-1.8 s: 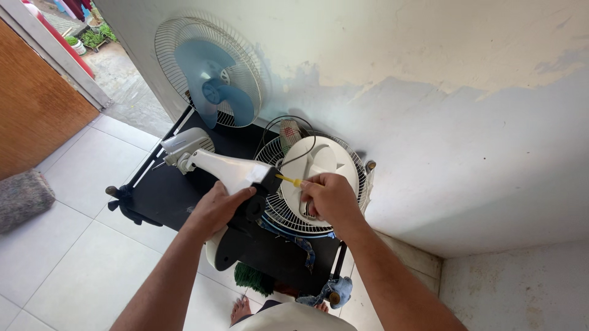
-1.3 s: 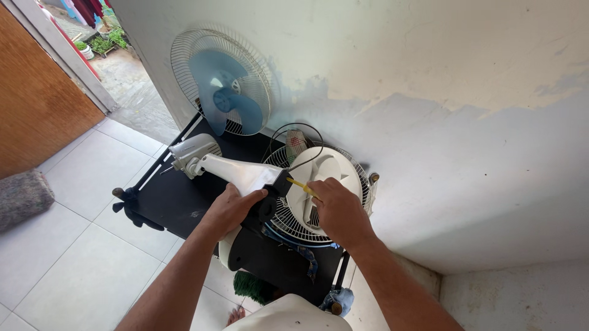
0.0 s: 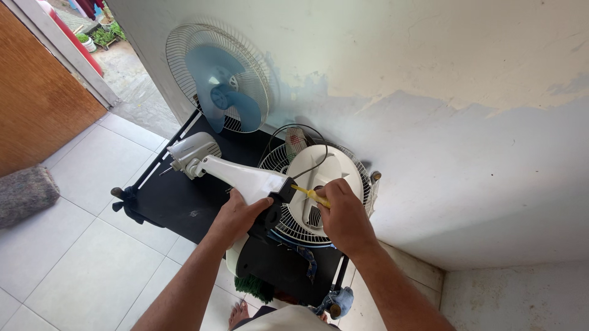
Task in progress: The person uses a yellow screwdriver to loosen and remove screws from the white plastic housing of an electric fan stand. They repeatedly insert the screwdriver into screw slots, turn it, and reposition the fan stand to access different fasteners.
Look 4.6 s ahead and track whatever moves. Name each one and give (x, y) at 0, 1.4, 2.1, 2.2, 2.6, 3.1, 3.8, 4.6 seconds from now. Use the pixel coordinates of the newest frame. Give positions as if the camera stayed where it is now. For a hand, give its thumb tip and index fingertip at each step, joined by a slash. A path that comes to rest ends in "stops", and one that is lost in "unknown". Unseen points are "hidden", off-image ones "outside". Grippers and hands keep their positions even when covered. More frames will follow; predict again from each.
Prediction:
right hand: (315, 201)/(320, 193) (314, 191)/(313, 179) (314, 189)/(317, 187) (316, 190)/(317, 190) (318, 186)/(319, 185) (323, 184)/(322, 185) (319, 189)/(323, 180) (311, 188)/(317, 176)

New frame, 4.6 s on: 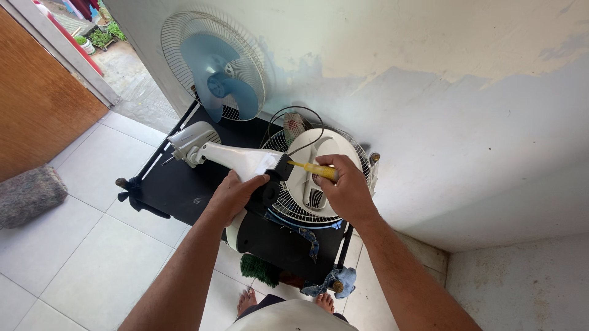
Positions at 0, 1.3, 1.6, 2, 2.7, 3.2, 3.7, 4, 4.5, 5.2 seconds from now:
right hand: (312, 173)/(318, 160) (332, 172)/(335, 166) (324, 166)/(323, 175) (314, 177)/(315, 170) (314, 173)/(324, 165) (314, 175)/(325, 164) (316, 172)/(327, 163) (316, 174)/(321, 161) (313, 172)/(319, 159) (320, 169)/(320, 170)

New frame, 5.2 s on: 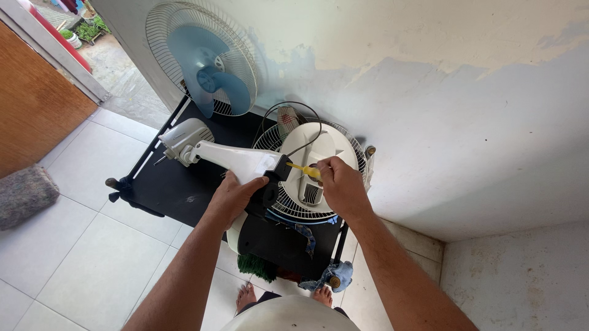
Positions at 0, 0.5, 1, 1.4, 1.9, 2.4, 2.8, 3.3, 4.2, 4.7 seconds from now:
yellow screwdriver: (310, 171) (311, 171) (313, 169) (311, 169) (313, 170) (321, 171) (331, 173) (332, 222) (329, 235) (326, 233)
white fan stand with motor and black base: (243, 163) (243, 162) (244, 161) (242, 161) (243, 161) (243, 160) (241, 160) (249, 175) (251, 187) (251, 187)
left hand: (265, 179)/(237, 176) (266, 179)/(239, 175) (265, 178)/(235, 175) (264, 179)/(236, 175) (264, 179)/(235, 176) (264, 178)/(237, 175) (262, 179)/(236, 175) (271, 200)/(232, 181) (270, 212)/(245, 191) (269, 212)/(247, 194)
right hand: (319, 166)/(319, 167) (319, 168)/(321, 161) (313, 169)/(316, 156) (318, 169)/(320, 159) (316, 174)/(318, 165) (327, 179)/(330, 166) (338, 181)/(341, 169) (341, 228)/(341, 218) (337, 237)/(336, 236) (337, 236)/(336, 235)

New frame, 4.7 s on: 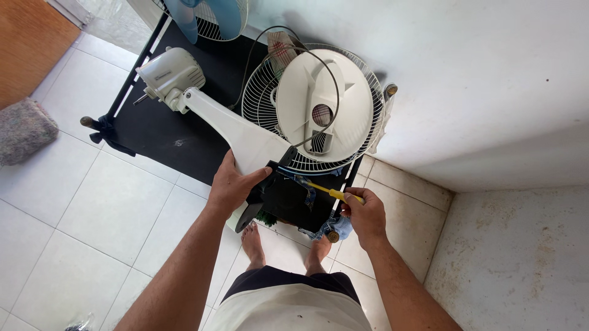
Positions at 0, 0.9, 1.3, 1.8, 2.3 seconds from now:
yellow screwdriver: (335, 193) (326, 179) (331, 184) (338, 200) hidden
white fan stand with motor and black base: (248, 143) (247, 140) (246, 134) (249, 118) (248, 117)
left hand: (270, 172)/(245, 150) (268, 169)/(245, 151) (268, 159)/(248, 154) (257, 129)/(264, 142) (257, 129)/(267, 141)
right hand: (347, 195)/(346, 193) (327, 187)/(334, 177) (341, 195)/(347, 184) (256, 166)/(282, 165) (254, 171)/(284, 161)

